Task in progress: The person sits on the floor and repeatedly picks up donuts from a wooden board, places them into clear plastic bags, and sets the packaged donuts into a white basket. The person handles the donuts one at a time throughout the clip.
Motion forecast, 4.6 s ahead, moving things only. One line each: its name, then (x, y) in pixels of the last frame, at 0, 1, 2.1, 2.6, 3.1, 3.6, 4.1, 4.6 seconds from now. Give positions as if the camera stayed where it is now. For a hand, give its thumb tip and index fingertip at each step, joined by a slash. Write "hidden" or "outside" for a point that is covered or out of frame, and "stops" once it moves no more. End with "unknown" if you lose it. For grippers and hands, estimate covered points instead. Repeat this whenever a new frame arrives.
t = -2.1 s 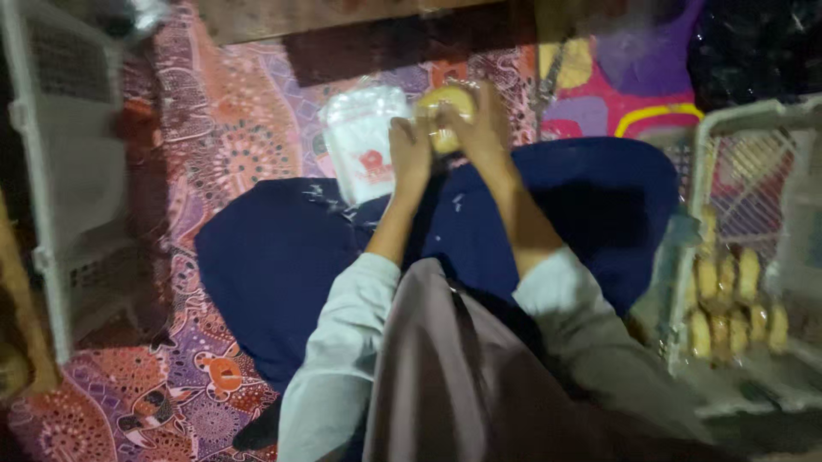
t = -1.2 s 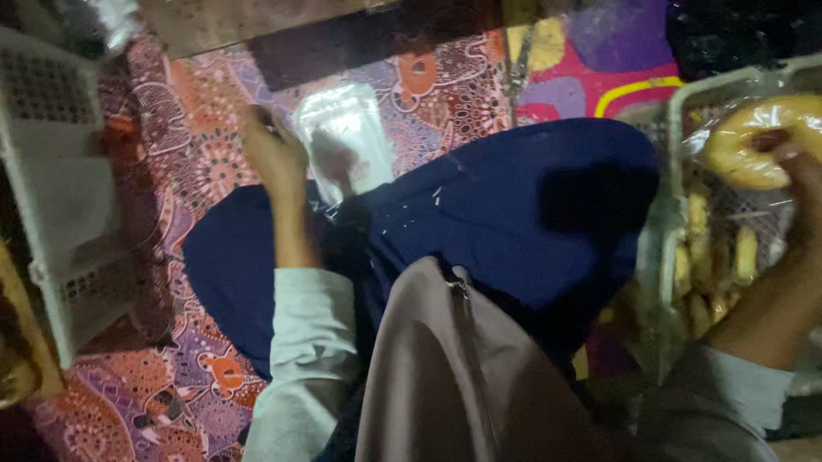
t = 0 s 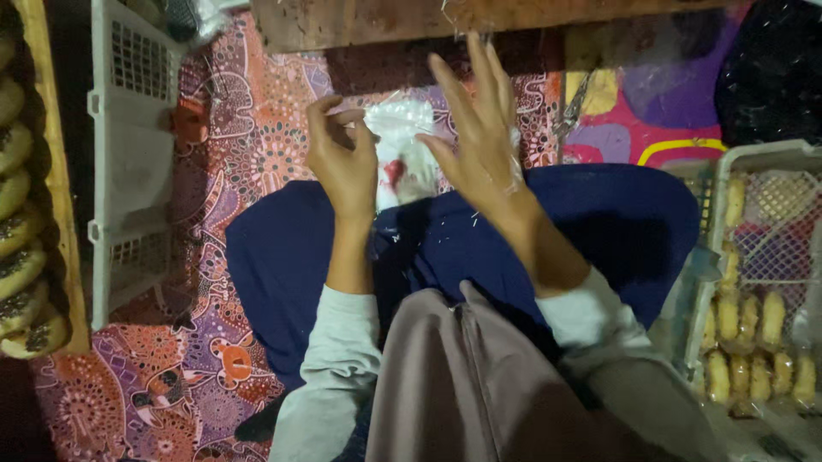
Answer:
donut with sprinkles and cream: hidden outside (280, 288) (300, 261) (316, 265) (308, 228) (465, 134) (469, 122)
clear plastic bag with red logo: (401, 154) (264, 24) (281, 276) (296, 254) (315, 262) (307, 224) (465, 134) (469, 122)
clear plastic bag with red logo: hidden hidden hidden hidden hidden hidden (396, 141) (371, 131)
left hand: (359, 118)/(343, 94) (203, 10)/outside (226, 283)/(234, 271) (242, 281)/(249, 268) (227, 271)/(263, 246) (276, 262)/(282, 270) (383, 146)/(376, 125) (339, 107)/(319, 81)
right hand: (435, 141)/(436, 103) outside (249, 288)/(255, 277) (267, 226)/(272, 219) (309, 242)/(297, 239) (348, 195)/(352, 197) (478, 95)/(478, 80) (376, 113)/(368, 87)

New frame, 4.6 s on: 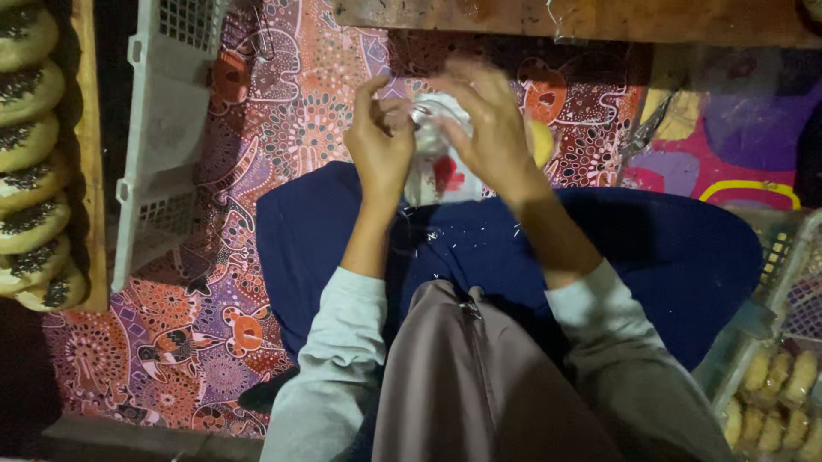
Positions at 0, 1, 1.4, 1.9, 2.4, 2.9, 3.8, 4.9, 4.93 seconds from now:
donut with sprinkles and cream: hidden outside outside (301, 213) (314, 307) (316, 275) (411, 209) hidden hidden
clear plastic bag with red logo: (434, 144) outside outside (308, 205) (322, 298) (318, 264) (408, 208) hidden hidden
left hand: (405, 112)/(389, 81) outside (275, 13)/outside (305, 244)/(300, 230) (288, 277)/(292, 264) (293, 307)/(262, 288) (376, 226)/(373, 232) (423, 112)/(428, 96) (423, 109)/(426, 96)
right hand: (452, 133)/(451, 104) outside (350, 56)/outside (336, 225)/(327, 191) (292, 298)/(266, 287) (352, 274)/(340, 236) (419, 182)/(425, 155) (456, 132)/(451, 124) (463, 123)/(458, 114)

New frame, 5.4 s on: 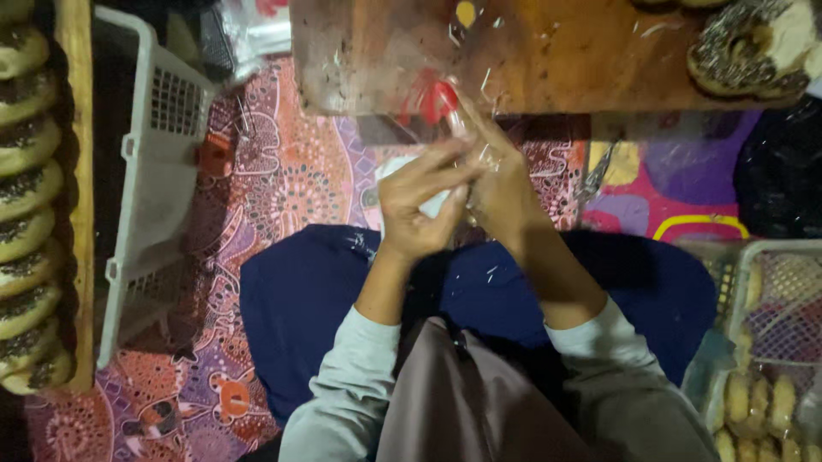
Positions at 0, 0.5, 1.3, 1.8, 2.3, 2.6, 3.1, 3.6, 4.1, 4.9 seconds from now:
donut with sprinkles and cream: hidden hidden (383, 122) (396, 149) (398, 198) (339, 329) (322, 391) (340, 348) (315, 363) (499, 201)
clear plastic bag with red logo: (437, 115) (374, 25) (331, 72) (391, 141) (397, 195) (340, 324) (320, 389) (334, 340) (314, 361) (495, 201)
left hand: (451, 170)/(444, 143) (323, 11)/outside (290, 76)/(305, 32) (403, 163)/(368, 123) (440, 285)/(419, 259) (314, 349)/(318, 341) (293, 362)/(297, 349) (257, 395)/(257, 368) (274, 388)/(286, 394) (462, 212)/(456, 187)

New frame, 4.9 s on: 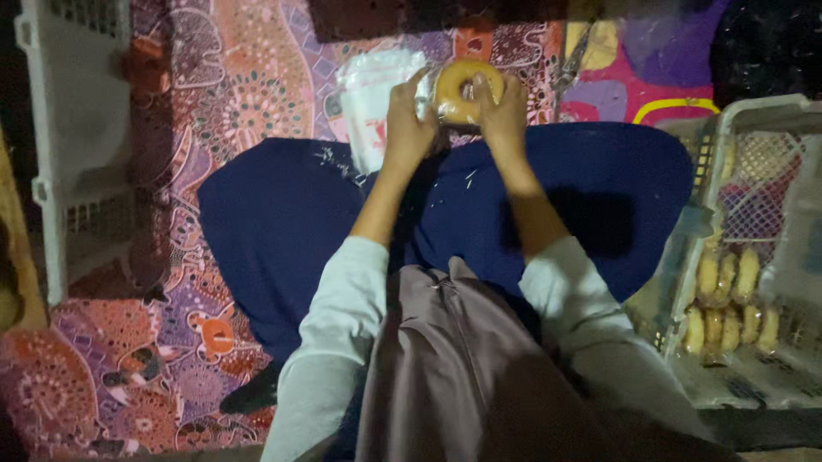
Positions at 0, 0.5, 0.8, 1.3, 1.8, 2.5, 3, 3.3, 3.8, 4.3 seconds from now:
donut with sprinkles and cream: (467, 92) (478, 103) (557, 128) outside (741, 201) hidden hidden hidden hidden hidden
clear plastic bag with red logo: (464, 92) (475, 105) (553, 129) outside (741, 201) hidden hidden hidden hidden hidden
clear plastic bag with red logo: hidden hidden hidden (362, 83) (385, 79) (464, 80) (538, 23) outside outside outside
left hand: (428, 104)/(420, 73) (438, 105)/(440, 96) (359, 62)/(353, 51) (333, 62)/(325, 42) (369, 63)/(367, 57) (465, 80)/(448, 9) (489, 21)/outside outside outside (548, 121)/(495, 10)
right hand: (481, 79)/(495, 77) (501, 91)/(478, 85) (586, 131)/(555, 114) outside (736, 221)/(740, 219) (509, 94)/(507, 69) (518, 87)/(532, 33) outside (617, 60)/outside (494, 38)/outside

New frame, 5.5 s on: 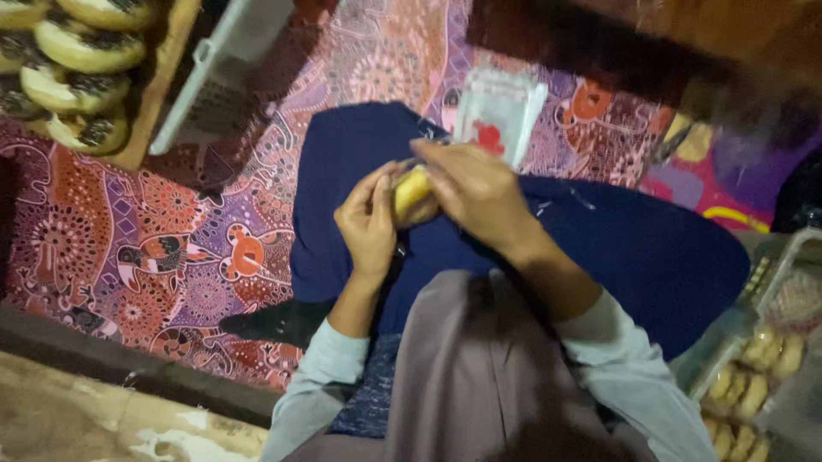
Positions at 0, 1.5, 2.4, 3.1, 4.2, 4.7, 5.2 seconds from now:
donut with sprinkles and cream: (415, 195) (520, 141) (570, 159) stops
donut with sprinkles and cream: outside outside outside outside (398, 213) (400, 229) (409, 212)
clear plastic bag with red logo: (415, 193) (518, 142) (570, 159) stops
clear plastic bag with red logo: hidden hidden (563, 107) outside (406, 202) (400, 226) (405, 202)
left hand: (387, 187)/(394, 174) (492, 136)/(487, 136) (550, 91)/(559, 67) outside (364, 187)/(380, 184) (376, 201)/(386, 192) (353, 196)/(348, 176)
right hand: (445, 174)/(439, 147) (525, 131)/(529, 126) (583, 110)/(592, 77) (772, 4)/outside (411, 208)/(415, 195) (392, 203)/(370, 178) (423, 213)/(414, 193)

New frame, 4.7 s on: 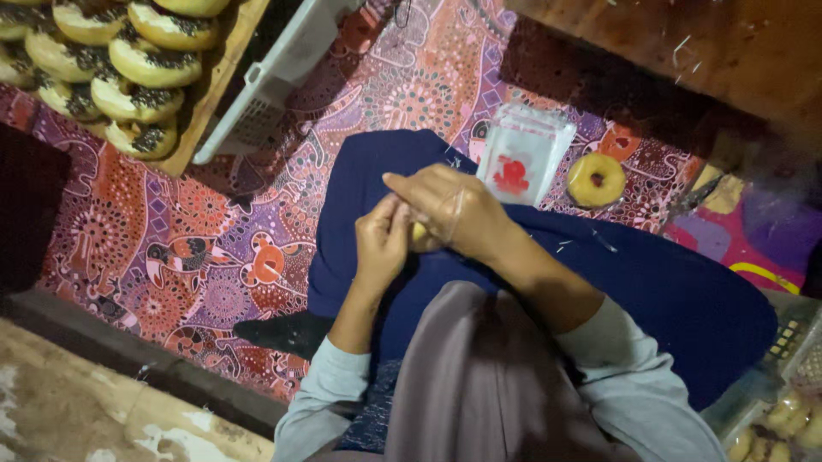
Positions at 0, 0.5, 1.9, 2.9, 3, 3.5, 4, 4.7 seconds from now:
donut with sprinkles and cream: (423, 232) (431, 217) (590, 178) (599, 190) stops
clear plastic bag with red logo: (423, 230) (427, 208) (587, 179) (599, 190) stops
clear plastic bag with red logo: (521, 157) (521, 157) (521, 157) (529, 157) (526, 158) (525, 162) (528, 161) (557, 169)
left hand: (400, 203)/(411, 194) (379, 196)/(375, 175) (559, 151)/(554, 134) (525, 167)/(530, 153) (521, 165)/(523, 147) (507, 179)/(505, 163) (547, 159)/(546, 157) (574, 140)/(567, 128)
right hand: (417, 205)/(398, 178) (446, 219)/(438, 198) (615, 158)/(623, 151) (544, 129)/(577, 106) (547, 135)/(558, 129) (558, 131)/(572, 104) (549, 129)/(560, 124) (600, 142)/(597, 130)

